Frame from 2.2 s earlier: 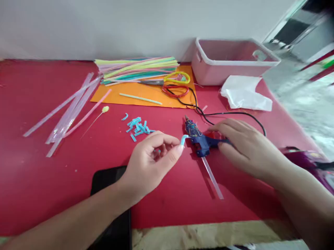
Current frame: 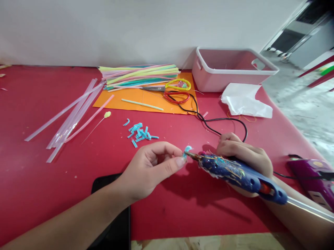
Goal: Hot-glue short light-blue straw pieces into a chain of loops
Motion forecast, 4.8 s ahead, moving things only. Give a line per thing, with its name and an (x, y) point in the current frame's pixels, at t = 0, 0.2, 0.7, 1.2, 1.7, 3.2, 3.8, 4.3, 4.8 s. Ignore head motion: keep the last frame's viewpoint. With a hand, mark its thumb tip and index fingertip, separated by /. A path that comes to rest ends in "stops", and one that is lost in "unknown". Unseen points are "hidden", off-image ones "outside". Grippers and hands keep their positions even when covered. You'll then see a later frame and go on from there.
dark blue hot glue gun: (236, 175) (236, 174) (237, 172) (239, 173) (240, 174) (237, 176) (239, 177) (245, 179) (244, 180)

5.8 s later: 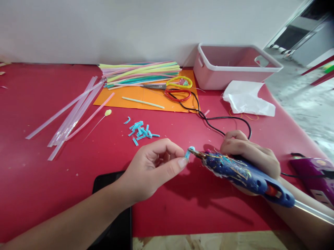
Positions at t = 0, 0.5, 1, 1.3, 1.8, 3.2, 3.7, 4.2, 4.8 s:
dark blue hot glue gun: (242, 175) (246, 177) (247, 150) (237, 146) (236, 144) (243, 176) (232, 179) (231, 179) (233, 181)
curved light-blue straw piece: (189, 151) (189, 151) (197, 167) (202, 172) (201, 172) (191, 152) (189, 147) (190, 147) (192, 150)
left hand: (187, 160)/(181, 166) (186, 159)/(181, 164) (187, 171)/(188, 175) (189, 176)/(192, 177) (187, 172)/(194, 172) (183, 158)/(185, 161) (181, 154)/(180, 158) (183, 154)/(183, 157) (186, 155)/(187, 158)
right hand: (224, 163)/(220, 160) (228, 163)/(224, 160) (205, 159)/(208, 162) (204, 163)/(205, 166) (206, 169)/(204, 169) (222, 167)/(222, 163) (221, 167)/(218, 164) (221, 166)/(216, 163) (221, 167)/(219, 164)

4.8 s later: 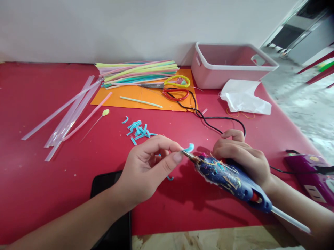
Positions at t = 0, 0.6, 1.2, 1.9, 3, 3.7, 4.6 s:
dark blue hot glue gun: (230, 178) (233, 180) (236, 179) (236, 171) (230, 178) (232, 176) (199, 144)
curved light-blue straw piece: (189, 149) (189, 150) (189, 151) (186, 148) (187, 149) (186, 151) (203, 175)
left hand: (183, 154)/(184, 157) (184, 155)/(183, 157) (184, 155)/(183, 159) (181, 151)/(179, 155) (183, 153)/(181, 157) (181, 153)/(180, 157) (189, 171)/(196, 176)
right hand: (218, 165)/(216, 162) (220, 162)/(218, 163) (221, 162)/(219, 162) (220, 160)/(220, 157) (219, 163)/(215, 162) (217, 161)/(217, 159) (209, 178)/(204, 161)

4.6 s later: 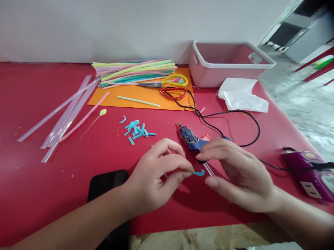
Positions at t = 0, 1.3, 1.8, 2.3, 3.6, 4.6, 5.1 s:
dark blue hot glue gun: (194, 142) (194, 142) (194, 142) (194, 142) (194, 142) (196, 144) (250, 144)
curved light-blue straw piece: (199, 174) (199, 188) (199, 177) (202, 180) (200, 178) (177, 143) (196, 169)
left hand: (185, 170)/(193, 174) (195, 190)/(197, 192) (195, 184)/(190, 187) (200, 184)/(196, 189) (191, 181)/(199, 180) (178, 147)/(178, 151) (185, 168)/(192, 170)
right hand: (205, 176)/(200, 160) (197, 193)/(202, 192) (206, 172)/(197, 173) (206, 175)/(199, 175) (202, 180)/(196, 175) (211, 148)/(202, 137) (201, 166)/(206, 156)

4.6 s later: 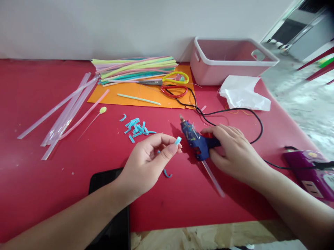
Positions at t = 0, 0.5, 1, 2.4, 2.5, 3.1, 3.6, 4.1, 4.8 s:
dark blue hot glue gun: (197, 142) (253, 142) hidden (257, 146) (253, 150) (237, 171) (234, 173) (236, 174) (243, 174)
curved light-blue straw piece: (178, 141) (197, 167) (195, 166) (189, 151) (182, 144) (178, 141) (181, 144) (182, 145) (184, 147)
left hand: (180, 145)/(179, 149) (186, 166)/(193, 168) (186, 168)/(192, 168) (186, 156)/(185, 160) (183, 149)/(181, 154) (176, 148)/(173, 154) (176, 152)/(174, 159) (178, 153)/(177, 158) (180, 153)/(183, 157)
right hand: (212, 147)/(203, 135) (203, 164)/(208, 154) unknown

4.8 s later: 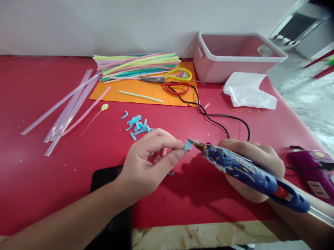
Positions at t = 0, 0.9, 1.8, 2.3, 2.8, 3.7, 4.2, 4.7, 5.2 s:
dark blue hot glue gun: (247, 173) (247, 177) (253, 150) (253, 148) (253, 145) (238, 166) (230, 175) (234, 179) (237, 177)
curved light-blue straw piece: (187, 145) (186, 145) (200, 168) (200, 166) (204, 176) (186, 141) (186, 140) (189, 141) (188, 145)
left hand: (183, 151)/(186, 155) (183, 150)/(184, 154) (193, 172)/(197, 171) (190, 166)/(195, 166) (200, 177)/(199, 177) (183, 148)/(179, 151) (182, 147)/(179, 148) (184, 149)/(183, 148) (185, 150)/(183, 151)
right hand: (222, 163)/(220, 162) (221, 169)/(218, 163) (204, 167)/(199, 161) unknown

